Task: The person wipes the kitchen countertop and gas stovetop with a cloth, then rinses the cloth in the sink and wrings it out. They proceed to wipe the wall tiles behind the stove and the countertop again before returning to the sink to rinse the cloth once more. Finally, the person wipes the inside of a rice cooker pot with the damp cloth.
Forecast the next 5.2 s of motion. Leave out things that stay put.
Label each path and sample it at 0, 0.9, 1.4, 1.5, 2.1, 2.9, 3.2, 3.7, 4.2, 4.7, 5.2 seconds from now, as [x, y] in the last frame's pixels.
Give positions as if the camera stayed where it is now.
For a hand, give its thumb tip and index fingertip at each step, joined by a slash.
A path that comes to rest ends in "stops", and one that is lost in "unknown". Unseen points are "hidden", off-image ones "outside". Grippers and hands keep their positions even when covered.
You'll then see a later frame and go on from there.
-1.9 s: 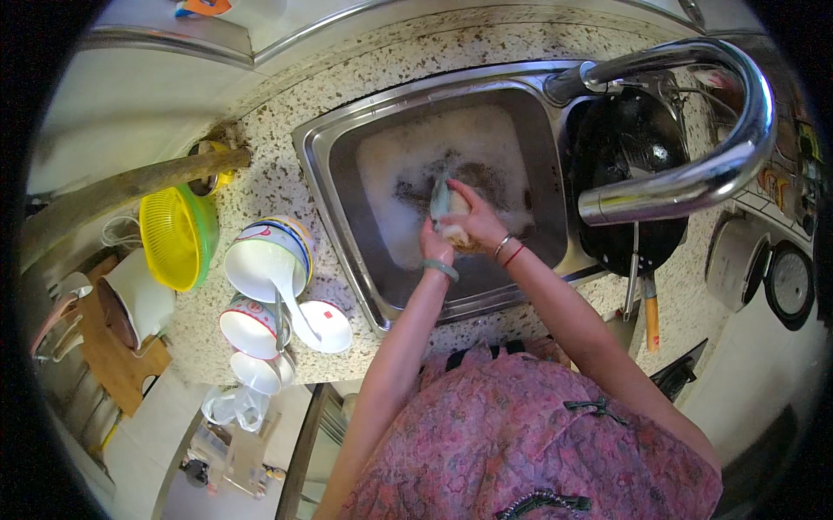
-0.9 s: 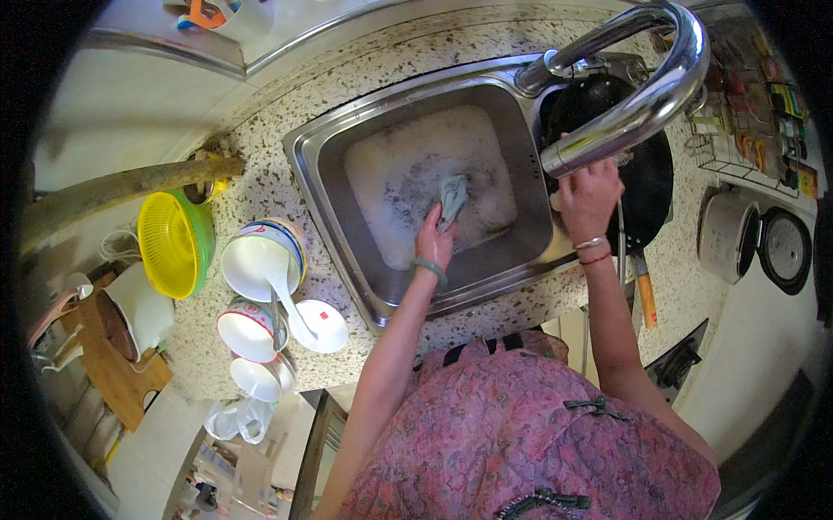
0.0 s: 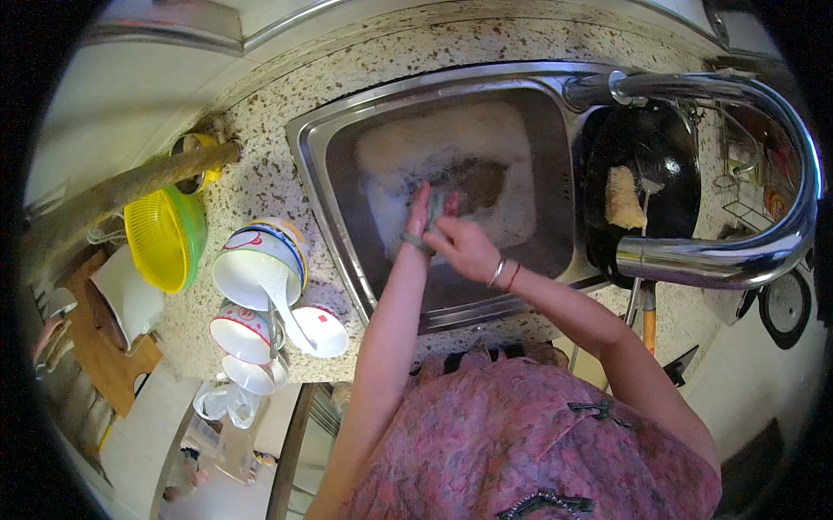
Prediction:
light green cloth: [436, 211] [444, 191] [423, 218] [427, 214] [447, 191] [468, 243] [477, 258] [458, 227] [454, 247] [471, 244] [464, 230]
left hand: [425, 183]/[442, 187] [399, 193]/[406, 190] [411, 191]/[423, 183] [415, 190]/[434, 191] [413, 190]/[419, 190] [442, 215]/[487, 227] [472, 251]/[506, 270] [482, 264]/[472, 272] [457, 228]/[468, 258] [482, 267]/[465, 260] [459, 218]/[454, 220]
right hand: [428, 238]/[443, 239] [481, 171]/[485, 172] [416, 247]/[414, 225] [408, 256]/[410, 247] [469, 176]/[473, 173] [489, 204]/[466, 192] [466, 235]/[438, 211] [444, 209]/[432, 201] [481, 240]/[471, 212] [474, 232]/[472, 223] [455, 244]/[466, 234]

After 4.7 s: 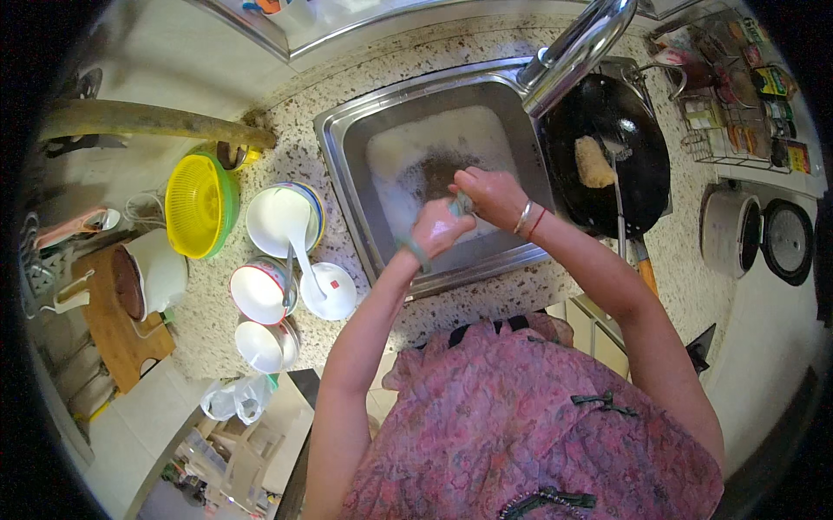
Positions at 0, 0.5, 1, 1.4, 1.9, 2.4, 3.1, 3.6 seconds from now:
light green cloth: [461, 204] [456, 200] [445, 198] [446, 188] [577, 250] [670, 374] [702, 388] [707, 345]
left hand: [472, 221]/[458, 221] [451, 189]/[446, 190] [436, 202]/[427, 192] [462, 199]/[437, 188] [584, 227]/[584, 207] [685, 369]/[699, 333] [700, 384]/[702, 366] [712, 336]/[708, 331]
right hand: [463, 193]/[459, 186] [450, 214]/[459, 206] [441, 199]/[451, 190] [462, 188]/[460, 189] [609, 289]/[612, 270] [681, 375]/[676, 375] [701, 407]/[702, 408] [712, 359]/[709, 362]

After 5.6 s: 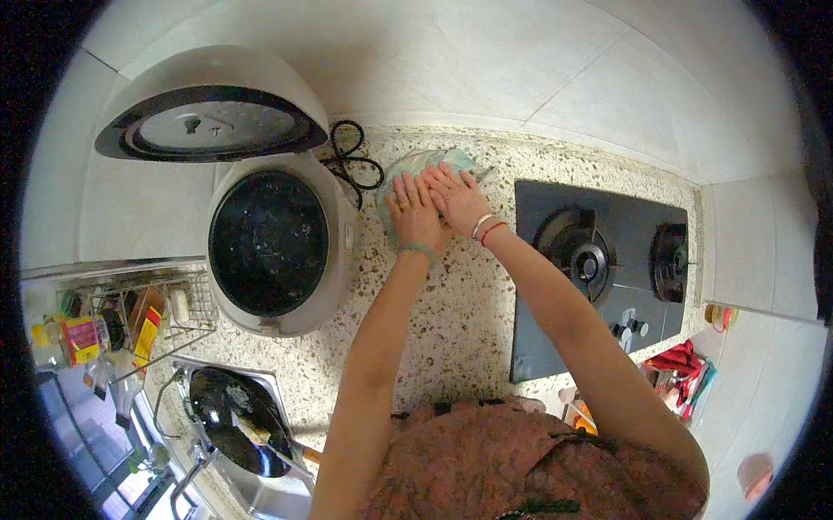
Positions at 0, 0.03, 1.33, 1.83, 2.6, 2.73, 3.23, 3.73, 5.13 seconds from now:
light green cloth: [427, 175] [427, 172] [464, 281] [468, 162] [427, 270] [431, 304] [453, 343] [479, 239] [495, 295]
left hand: [450, 220]/[416, 177] [451, 217]/[416, 172] [469, 330]/[460, 281] [475, 196]/[468, 154] [437, 327]/[412, 283] [440, 363]/[415, 319] [458, 383]/[455, 348] [486, 284]/[489, 244] [471, 304]/[482, 283]
right hand: [435, 199]/[426, 178] [435, 195]/[426, 174] [469, 306]/[467, 277] [475, 181]/[476, 156] [426, 308]/[421, 276] [428, 344]/[422, 313] [457, 373]/[461, 345] [476, 263]/[490, 238] [501, 307]/[494, 292]

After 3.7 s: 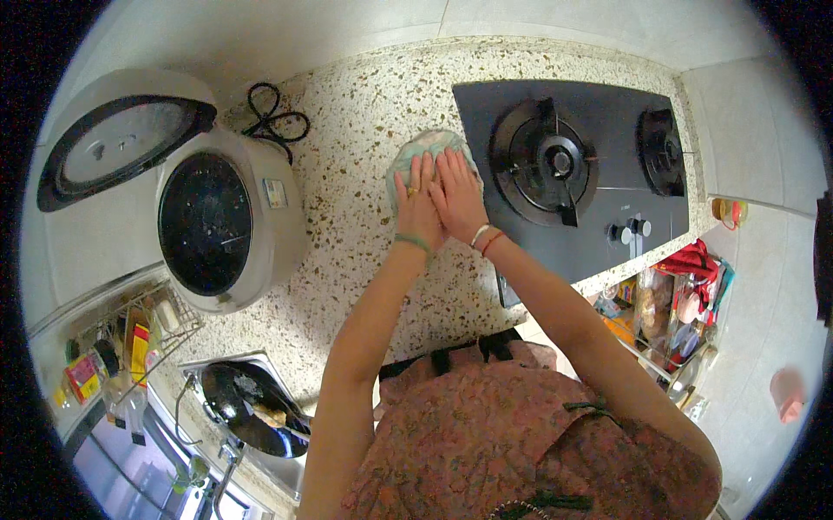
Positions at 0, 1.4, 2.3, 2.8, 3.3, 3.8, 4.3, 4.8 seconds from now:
light green cloth: [429, 159] [458, 214] [468, 113] [479, 97] [457, 155] [503, 233] [509, 179] [515, 256]
left hand: [452, 205]/[443, 162] [435, 230]/[440, 203] [467, 139]/[479, 98] [466, 100]/[478, 81] [443, 179]/[453, 158] [485, 269]/[496, 243] [496, 209]/[504, 183] [505, 296]/[517, 274]
right hand: [432, 185]/[442, 155] [467, 225]/[453, 210] [461, 121]/[482, 102] [468, 100]/[494, 83] [453, 181]/[464, 150] [497, 265]/[503, 238] [517, 202]/[509, 184] [531, 292]/[527, 266]

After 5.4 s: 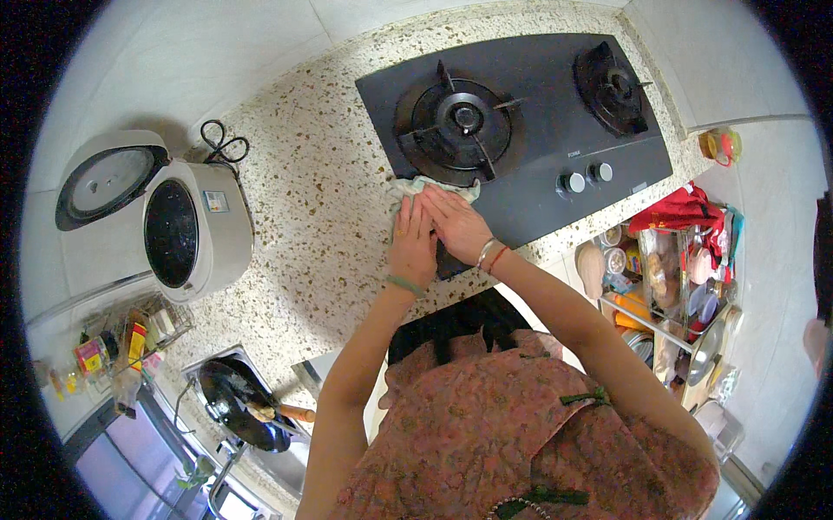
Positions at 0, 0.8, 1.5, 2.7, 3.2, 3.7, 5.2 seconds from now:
light green cloth: [431, 194] [522, 178] [449, 232] [524, 174] [531, 199] [560, 205] [530, 212]
left hand: [435, 234]/[426, 203] [533, 211]/[536, 181] [435, 277]/[434, 246] [538, 219]/[533, 175] [541, 254]/[544, 210] [580, 254]/[579, 212] [529, 261]/[523, 230]
right hand: [437, 223]/[424, 195] [538, 201]/[540, 175] [439, 265]/[437, 235] [531, 191]/[535, 166] [542, 227]/[547, 200] [579, 225]/[578, 200] [532, 239]/[523, 217]

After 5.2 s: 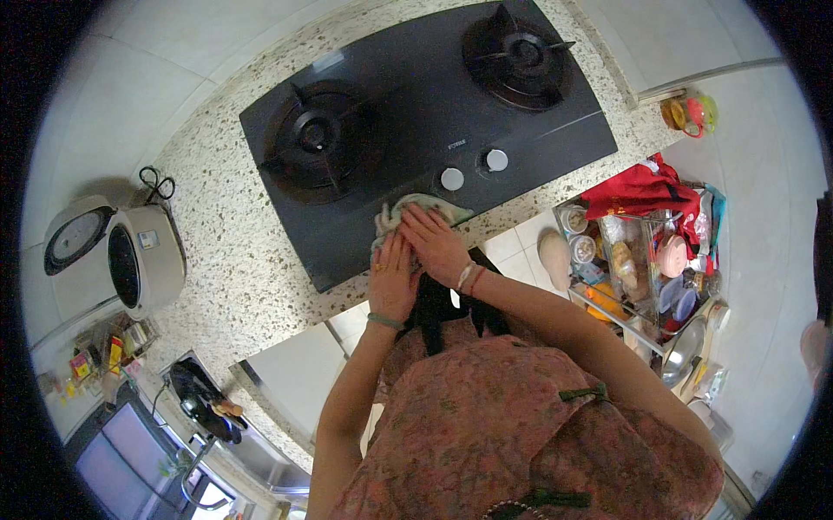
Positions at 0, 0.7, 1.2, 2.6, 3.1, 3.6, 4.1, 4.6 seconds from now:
light green cloth: [414, 216] [442, 150] [444, 156] [488, 136] [472, 126] [517, 141] [492, 184] [475, 165]
left hand: [418, 268]/[405, 236] [436, 198]/[420, 162] [435, 198]/[436, 163] [467, 174]/[478, 144] [453, 151]/[467, 123] [503, 158]/[516, 154] [489, 212]/[497, 189] [468, 215]/[470, 174]
right hand: [417, 245]/[404, 222] [462, 160]/[463, 150] [446, 188]/[455, 178] [491, 158]/[499, 151] [487, 140]/[475, 138] [516, 178]/[511, 166] [497, 226]/[498, 201] [459, 202]/[463, 169]

